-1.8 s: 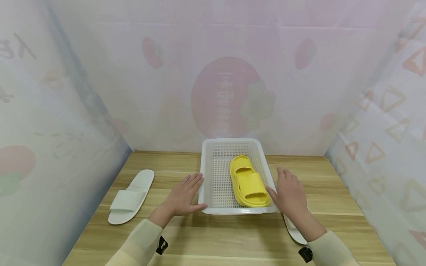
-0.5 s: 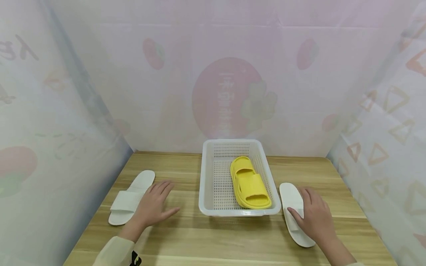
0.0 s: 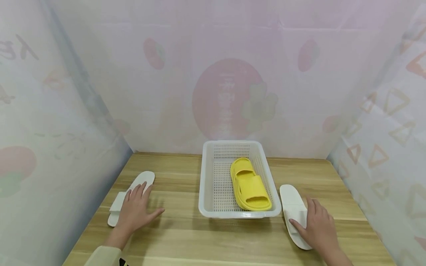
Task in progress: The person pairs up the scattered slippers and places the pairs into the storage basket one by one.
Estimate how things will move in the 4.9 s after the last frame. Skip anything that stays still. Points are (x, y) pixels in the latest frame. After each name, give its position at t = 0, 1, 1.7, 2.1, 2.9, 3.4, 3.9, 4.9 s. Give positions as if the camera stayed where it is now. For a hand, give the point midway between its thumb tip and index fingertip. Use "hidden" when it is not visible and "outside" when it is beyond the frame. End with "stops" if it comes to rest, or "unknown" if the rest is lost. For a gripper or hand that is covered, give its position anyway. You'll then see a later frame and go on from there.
white slipper: (132, 197) (134, 198) (134, 198) (134, 197) (134, 197) (134, 197) (134, 196) (138, 191)
white slipper: (296, 216) (297, 216) (297, 216) (297, 215) (297, 216) (297, 215) (297, 215) (300, 205)
left hand: (153, 197) (129, 199) (126, 203) (126, 204) (125, 204) (126, 203) (126, 203) (131, 196)
right hand: (293, 209) (290, 217) (290, 221) (291, 222) (292, 221) (294, 220) (294, 220) (299, 211)

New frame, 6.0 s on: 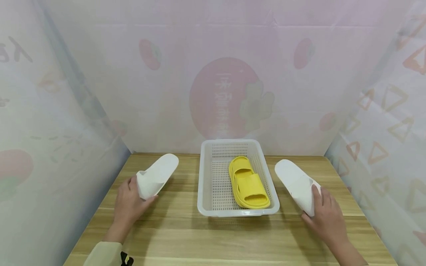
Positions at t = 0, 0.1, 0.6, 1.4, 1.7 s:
white slipper: (152, 180) (154, 179) (160, 174) (166, 170) (167, 169)
white slipper: (302, 190) (302, 188) (304, 183) (298, 179) (296, 178)
left hand: (141, 187) (142, 186) (146, 181) (151, 178) (152, 177)
right hand: (303, 199) (304, 197) (308, 192) (304, 188) (301, 187)

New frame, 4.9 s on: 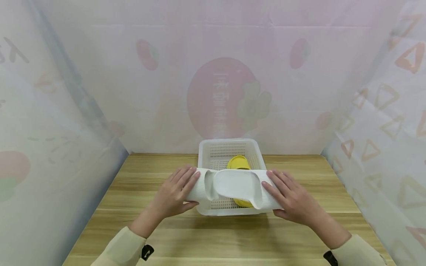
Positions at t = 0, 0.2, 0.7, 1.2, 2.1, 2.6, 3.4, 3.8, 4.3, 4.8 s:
white slipper: (210, 185) (211, 186) (212, 187) (213, 187) hidden hidden hidden (219, 190) stops
white slipper: (252, 188) (249, 188) (248, 190) (246, 190) (244, 191) (243, 192) (243, 192) (242, 193) stops
right hand: (262, 193) (261, 194) (258, 194) (257, 194) (254, 197) (252, 198) (250, 199) (249, 200) stops

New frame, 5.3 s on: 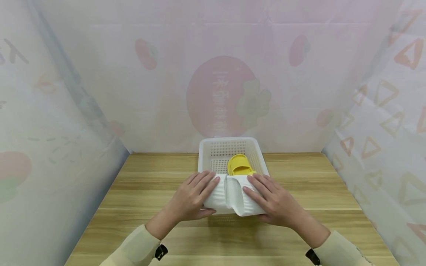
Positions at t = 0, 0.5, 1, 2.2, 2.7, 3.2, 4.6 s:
left hand: (212, 194) (213, 195) (213, 196) (214, 198) (214, 199) (215, 199) (202, 193)

